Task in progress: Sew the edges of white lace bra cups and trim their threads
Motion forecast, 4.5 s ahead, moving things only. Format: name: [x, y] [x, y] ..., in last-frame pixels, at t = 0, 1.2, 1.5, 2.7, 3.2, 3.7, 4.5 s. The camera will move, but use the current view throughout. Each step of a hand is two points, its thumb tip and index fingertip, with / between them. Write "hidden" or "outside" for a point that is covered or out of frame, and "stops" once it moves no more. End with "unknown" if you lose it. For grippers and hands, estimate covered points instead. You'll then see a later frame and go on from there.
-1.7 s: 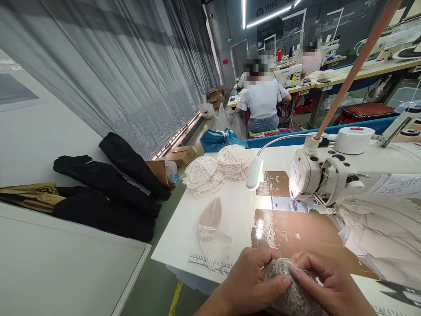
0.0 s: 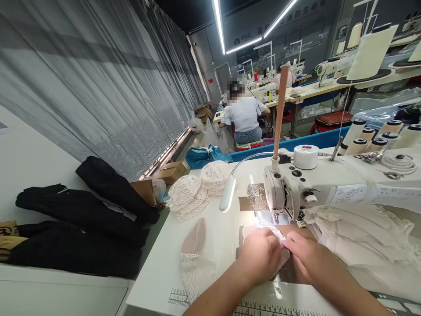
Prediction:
white lace bra cup: [271, 239] [264, 225] [262, 223] [233, 237] [214, 237] [203, 243] [203, 243]
white lace bra cup: [197, 259] [197, 259] [197, 259] [263, 297] [271, 302] [279, 307] [286, 306]
left hand: [281, 250]/[282, 258] [272, 229]/[278, 221] [271, 229]/[274, 216] [248, 269]/[248, 279] [227, 256]/[224, 240] [247, 282]/[250, 287] [270, 303]/[284, 300]
right hand: [294, 248]/[287, 255] [294, 240]/[277, 230] [294, 239]/[276, 229] [266, 282]/[255, 265] unknown

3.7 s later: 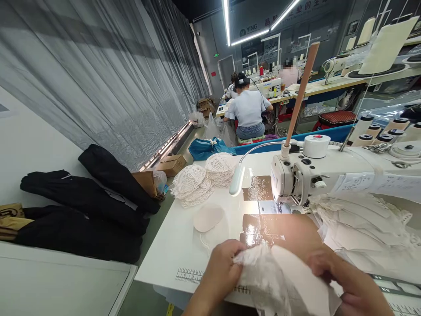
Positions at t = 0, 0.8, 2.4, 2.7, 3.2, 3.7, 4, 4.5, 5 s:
white lace bra cup: [283, 281] [290, 280] [276, 270] [291, 290] [294, 288] [295, 285] [290, 280] [252, 215] [271, 223]
left hand: [253, 260]/[254, 265] [277, 275]/[288, 274] unknown
right hand: [309, 272]/[320, 278] [303, 262]/[285, 245] [289, 277]/[288, 268] [297, 272]/[288, 268] [293, 262]/[298, 277] [292, 260]/[298, 273] [289, 251]/[292, 260] [302, 228]/[291, 226] [298, 234]/[283, 230]

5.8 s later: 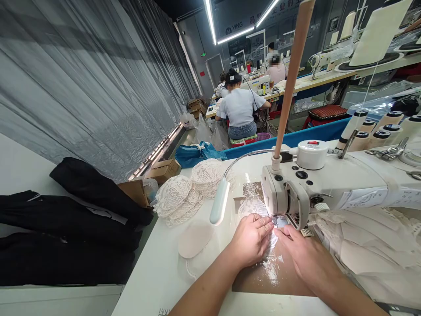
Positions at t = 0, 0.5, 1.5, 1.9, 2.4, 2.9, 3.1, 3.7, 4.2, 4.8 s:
white lace bra cup: [258, 221] [257, 222] [278, 279] [267, 265] [266, 250] [266, 252] [266, 248] [264, 246] [261, 248] [260, 239]
left hand: [271, 236]/[278, 227] [265, 231]/[270, 217] [274, 251]/[277, 230] [267, 245]/[276, 224] [270, 249]/[268, 254] [267, 247]/[268, 248] [272, 262]/[281, 259] [277, 263]/[285, 257] [275, 262]/[284, 247] [266, 252]/[278, 234]
right hand: [300, 248]/[275, 231] [298, 245]/[276, 234] [297, 245]/[280, 240] [295, 243]/[277, 235] [300, 247]/[286, 245] [301, 264]/[289, 268] [308, 268]/[288, 267] [307, 265]/[296, 270] [302, 261]/[288, 262] [298, 253]/[286, 256]

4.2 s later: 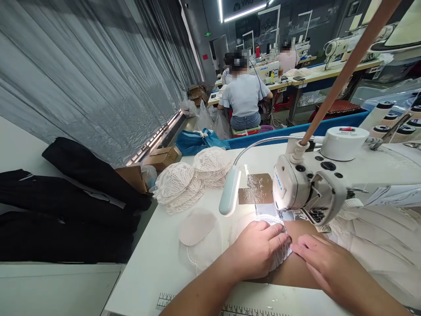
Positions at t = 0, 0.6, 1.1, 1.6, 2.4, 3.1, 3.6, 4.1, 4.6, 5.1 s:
white lace bra cup: [264, 239] [264, 230] [258, 214] [259, 210] [276, 252] [270, 247] [266, 235] [262, 224] [260, 220] [259, 216]
left hand: [280, 254]/[289, 239] [270, 243]/[283, 227] [274, 233]/[282, 226] [272, 223]/[278, 216] [279, 242]/[267, 241] [274, 242]/[282, 230] [273, 236]/[282, 225] [273, 233]/[282, 223] [276, 233]/[279, 223] [275, 235]/[282, 229]
right hand: [307, 253]/[292, 253] [304, 246]/[290, 248] [305, 238]/[282, 226] [306, 236]/[281, 222] [302, 237]/[285, 231] [302, 239]/[283, 233] [300, 235]/[280, 223] stops

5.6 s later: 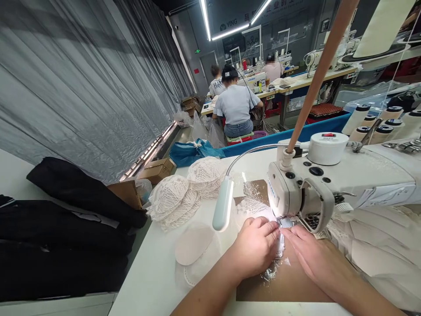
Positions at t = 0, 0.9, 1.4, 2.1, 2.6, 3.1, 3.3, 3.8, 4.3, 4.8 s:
left hand: [279, 245]/[283, 232] [277, 249]/[280, 249] [285, 265]/[282, 250] [277, 246]/[275, 247] [277, 248]/[277, 245] [280, 249]/[284, 246] [284, 255]/[286, 248] [283, 247]/[286, 240] [280, 241]/[282, 232] [281, 244]/[281, 239]
right hand: [300, 241]/[281, 230] [286, 243]/[283, 248] [291, 261]/[284, 263] [302, 248]/[289, 246] [303, 250]/[286, 250] [306, 253]/[290, 255] [305, 252]/[287, 251] [300, 250]/[286, 252] [305, 246]/[282, 236] [304, 239]/[286, 226]

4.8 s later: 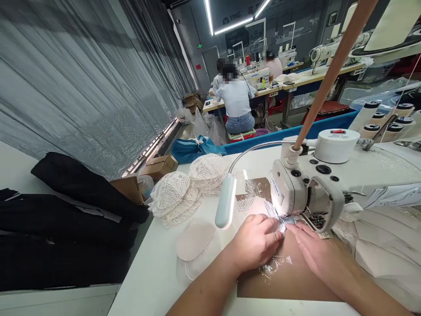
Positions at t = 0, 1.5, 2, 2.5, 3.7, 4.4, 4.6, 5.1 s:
white lace bra cup: [197, 248] [197, 248] [203, 270] [286, 273] [290, 269] [270, 256] [271, 254] [266, 251]
white lace bra cup: [261, 216] [243, 210] stops
left hand: [283, 242]/[283, 238] [264, 227]/[260, 214] [193, 259]/[193, 257] [279, 256]/[286, 236] [289, 259]/[287, 238] [271, 244]/[279, 229] [281, 252]/[285, 241] [283, 255]/[283, 240]

